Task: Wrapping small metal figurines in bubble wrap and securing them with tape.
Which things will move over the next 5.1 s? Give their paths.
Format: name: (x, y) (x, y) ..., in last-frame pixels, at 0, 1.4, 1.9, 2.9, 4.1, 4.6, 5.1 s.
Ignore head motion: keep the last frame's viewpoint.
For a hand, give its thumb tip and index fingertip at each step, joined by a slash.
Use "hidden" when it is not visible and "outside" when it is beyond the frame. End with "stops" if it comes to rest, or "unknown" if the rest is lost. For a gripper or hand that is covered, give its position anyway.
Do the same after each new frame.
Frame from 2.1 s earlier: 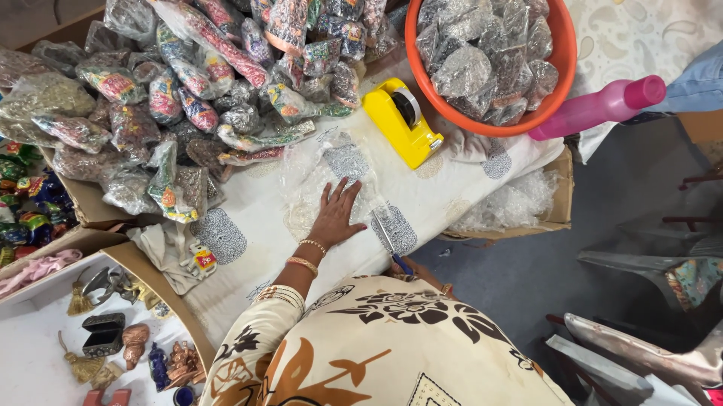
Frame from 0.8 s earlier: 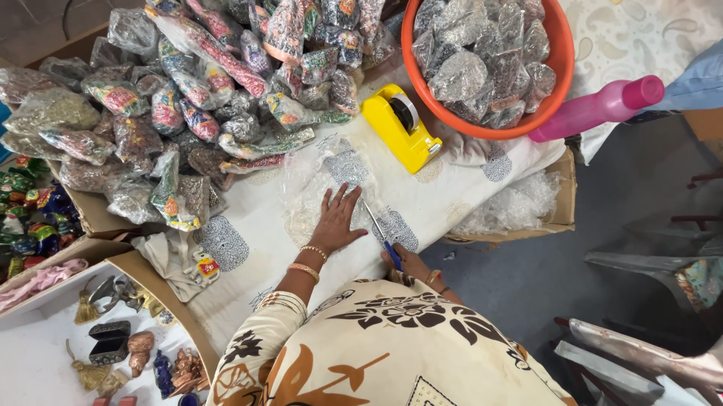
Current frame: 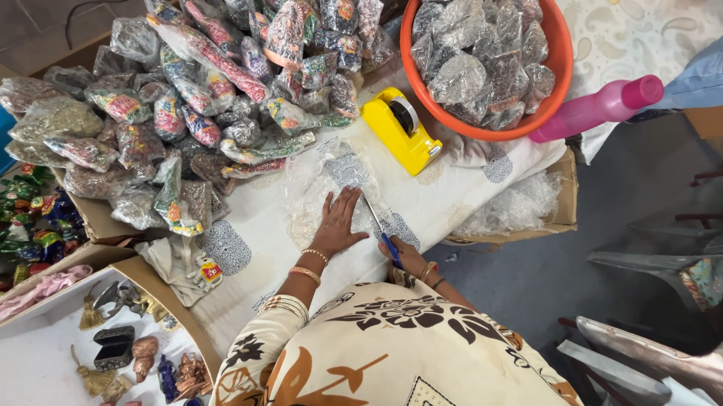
blue-handled scissors: (383, 233) (381, 215) (382, 219) (372, 206) (367, 196) (365, 192) (365, 186)
left hand: (369, 238)/(358, 190) (372, 234)/(361, 198) (348, 219)/(353, 197) (357, 230)/(344, 184) stops
right hand: (380, 244)/(387, 249) (379, 226)/(380, 228) (381, 231)/(384, 236) (368, 217)/(378, 227) (364, 206)/(370, 213) (362, 203)/(371, 210) (361, 197)/(370, 201)

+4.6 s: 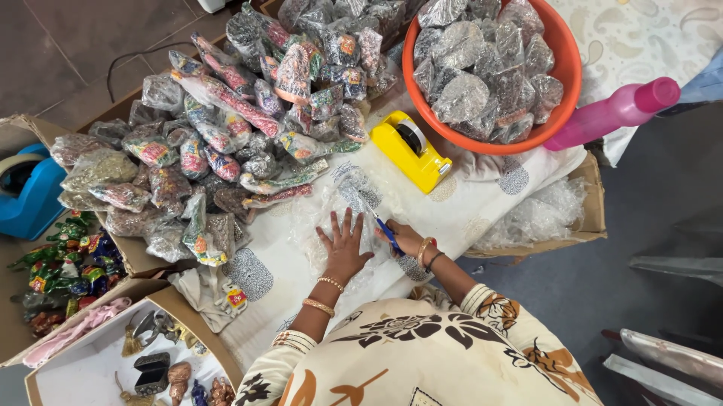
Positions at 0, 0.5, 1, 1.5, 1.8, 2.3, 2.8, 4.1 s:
blue-handled scissors: (378, 220) (378, 214) (374, 206) (376, 202) (381, 206) (375, 199) (377, 198) (403, 227)
left hand: (373, 258)/(359, 214) (374, 258)/(360, 215) (375, 259)/(361, 215) (376, 259)/(361, 215) (376, 260)/(362, 215) (376, 260)/(362, 215) (377, 259)/(363, 214) (372, 263)/(358, 234)
right hand: (375, 230)/(385, 236) (374, 224)/(384, 228) (369, 217)/(382, 217) (372, 214)/(384, 217) (378, 217)/(389, 221) (371, 211)/(383, 212) (372, 208)/(383, 211) (416, 248)/(412, 224)

